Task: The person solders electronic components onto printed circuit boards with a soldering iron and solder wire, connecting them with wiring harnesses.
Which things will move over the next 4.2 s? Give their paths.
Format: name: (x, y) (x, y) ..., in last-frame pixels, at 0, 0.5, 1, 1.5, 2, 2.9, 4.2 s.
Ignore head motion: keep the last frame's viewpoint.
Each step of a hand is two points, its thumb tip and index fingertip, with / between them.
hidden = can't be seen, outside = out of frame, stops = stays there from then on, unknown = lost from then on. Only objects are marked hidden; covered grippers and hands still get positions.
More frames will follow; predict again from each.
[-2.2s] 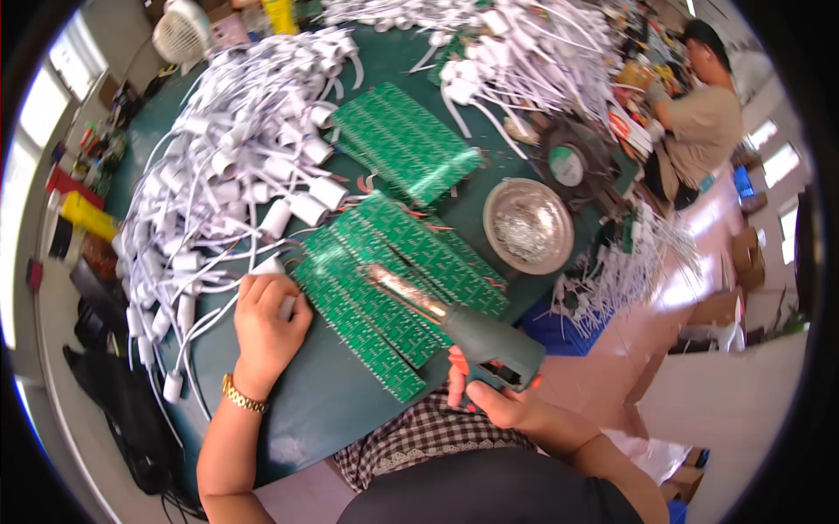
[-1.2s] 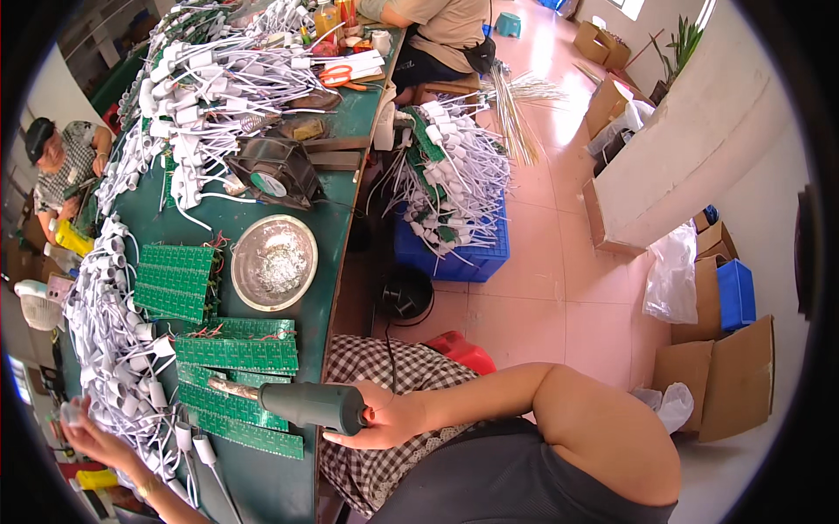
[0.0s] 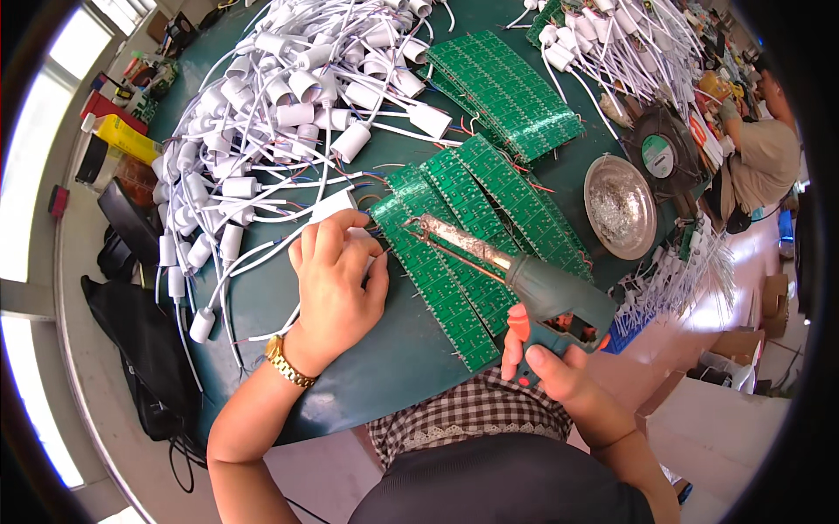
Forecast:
dark green soldering gun: (548, 291) (527, 317) (511, 330) (543, 327) (531, 330) (557, 323) (557, 338)
left hand: (371, 263)/(372, 255) (373, 253)/(370, 249) (375, 253)/(372, 248) (376, 252)/(373, 247) (379, 259)/(374, 254) (377, 260)/(375, 256) (104, 160)/(115, 121)
right hand: (528, 351)/(514, 311) (501, 377)/(494, 339) (491, 387)/(492, 365) (506, 389)/(506, 340) (500, 388)/(499, 346) (529, 386)/(512, 332) (526, 393)/(514, 335)

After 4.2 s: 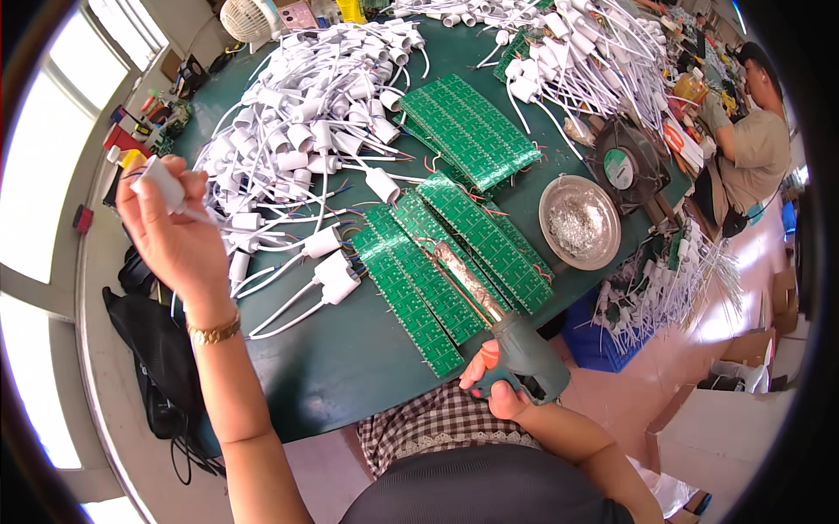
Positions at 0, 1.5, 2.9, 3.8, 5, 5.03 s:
dark green soldering gun: (522, 346) (502, 365) (483, 366) (517, 357) (499, 361) (500, 362)
white lamp socket with cable: (161, 183) (359, 301) stops
left hand: (147, 187)/(154, 159) (361, 301)/(366, 288) (364, 297)/(367, 286) (367, 298)/(366, 285) (368, 298)/(369, 293) (367, 298)/(369, 293)
right hand: (493, 396)/(482, 344) (466, 373)/(460, 366) (469, 410)/(465, 377) (487, 399)/(480, 360) (481, 407)/(473, 359) (480, 410)/(473, 361)

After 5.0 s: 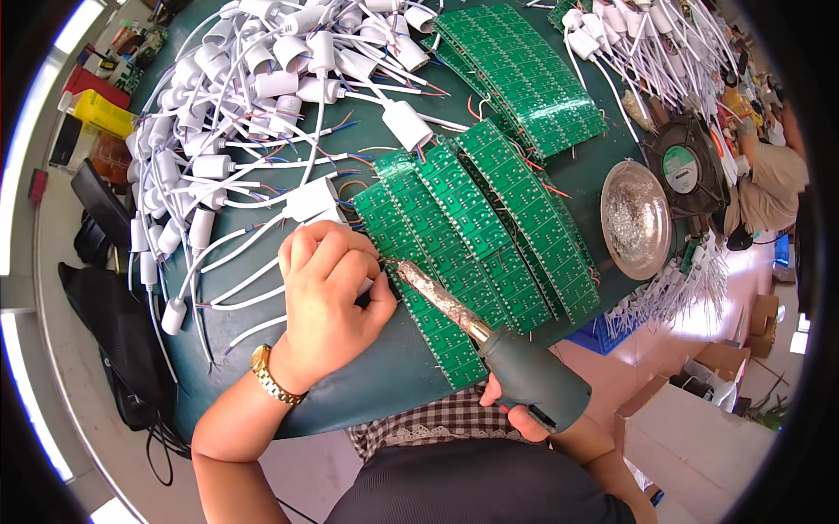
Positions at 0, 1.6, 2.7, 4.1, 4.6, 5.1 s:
dark green soldering gun: (520, 367) (595, 363) (554, 386) (544, 382) (533, 389) (514, 399)
white lamp socket with cable: (406, 126) (406, 126) (367, 303) (372, 303) stops
left hand: (366, 279)/(371, 278) (363, 183)/(401, 142) (367, 296)/(376, 291) (371, 290)/(378, 282) (372, 295)/(383, 293) unknown
right hand: (496, 425)/(487, 357) (557, 414)/(551, 353) (518, 423)/(509, 381) (509, 425)/(502, 385) (505, 422)/(500, 388) (490, 418)/(490, 390)

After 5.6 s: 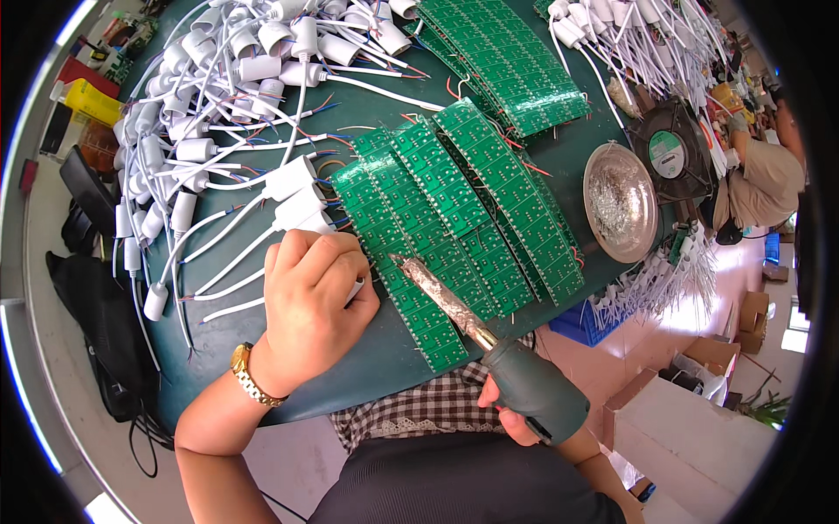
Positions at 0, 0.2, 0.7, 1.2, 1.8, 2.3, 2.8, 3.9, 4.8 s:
dark green soldering gun: (523, 379) (509, 378) (553, 366) (551, 368) (543, 362) (549, 353) (546, 357) (524, 369) (498, 385)
white lamp socket with cable: (353, 288) (353, 287) (356, 286) (361, 280) (355, 261) (352, 224) stops
white lamp socket with cable: hidden hidden hidden hidden hidden hidden hidden (291, 298) (341, 291)
left hand: (353, 277)/(360, 272) (353, 276)/(361, 271) (357, 276)/(361, 269) (359, 273)/(364, 265) (307, 276)/(333, 246) (191, 145)/(194, 139) (129, 206)/(105, 172) (310, 321)/(330, 319) (362, 287)/(364, 284)
right hand: (494, 391)/(488, 375) (476, 409)/(477, 382) (504, 419)/(506, 366) (503, 417)/(504, 367) (505, 401)/(511, 364) (502, 395)/(512, 356) (507, 400)/(509, 354) (493, 399)/(495, 375) (477, 406)/(473, 388)

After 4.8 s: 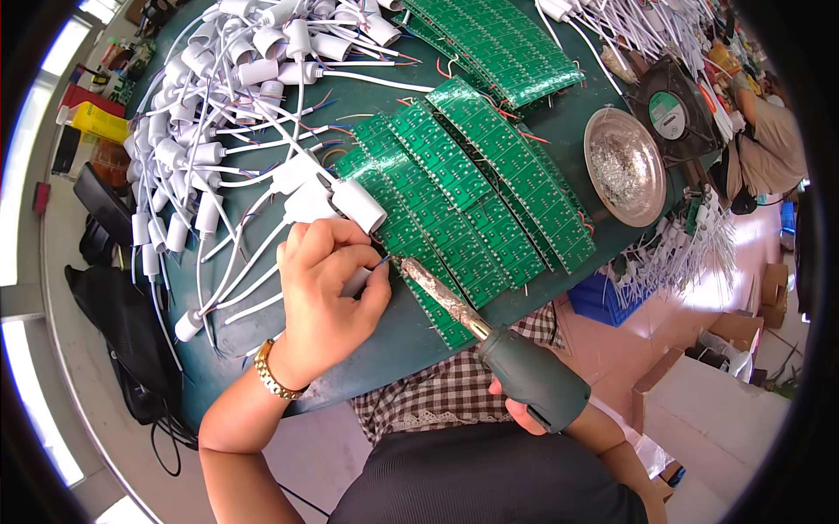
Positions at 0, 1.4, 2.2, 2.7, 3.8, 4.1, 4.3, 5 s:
dark green soldering gun: (520, 367) (533, 365) (562, 359) (565, 341) (550, 367) (533, 377) (528, 370) (552, 375)
white lamp socket with cable: (207, 214) (207, 214) (207, 214) (208, 197) (369, 299) stops
left hand: (374, 271)/(374, 266) (379, 272)/(382, 269) (379, 272)/(383, 265) (216, 204)/(201, 205) (380, 289)/(381, 286) stops
right hand: (500, 389)/(495, 372) (502, 408)/(488, 382) (521, 397)/(516, 357) (528, 383)/(527, 352) (518, 386)/(513, 358) (533, 379)/(509, 365) (531, 366)/(507, 362) (509, 413)/(511, 382)

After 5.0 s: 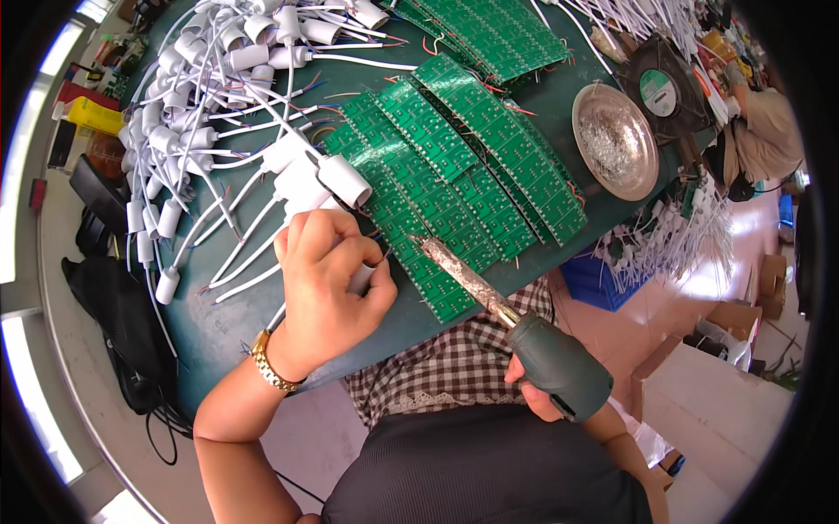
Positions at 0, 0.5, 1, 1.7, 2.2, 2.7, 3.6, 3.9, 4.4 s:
dark green soldering gun: (548, 354) (545, 356) (537, 355) (542, 353) (562, 355) (564, 350) (573, 328) (581, 325) (566, 346)
white lamp socket with cable: (359, 279) (358, 281) (365, 280) (370, 277) (371, 280) (371, 278) (370, 228) stops
white lamp socket with cable: (166, 286) (166, 286) (166, 286) (166, 286) (166, 286) (166, 286) (166, 286) (171, 286) (59, 273)
left hand: (370, 269)/(370, 265) (374, 269)/(374, 265) (375, 269)/(377, 265) (375, 267)/(378, 264) (376, 269)/(380, 266) (376, 267)/(376, 265) (274, 226)/(302, 192) (175, 294)/(165, 278) (48, 290)/(56, 248)
right hand: (504, 393)/(506, 362) (515, 372)/(499, 345) (503, 378)/(502, 363) (508, 389)/(505, 364) (529, 388)/(526, 356) (530, 382)/(526, 350) (532, 366)/(533, 324) (546, 358)/(542, 333) (520, 378)/(524, 334)

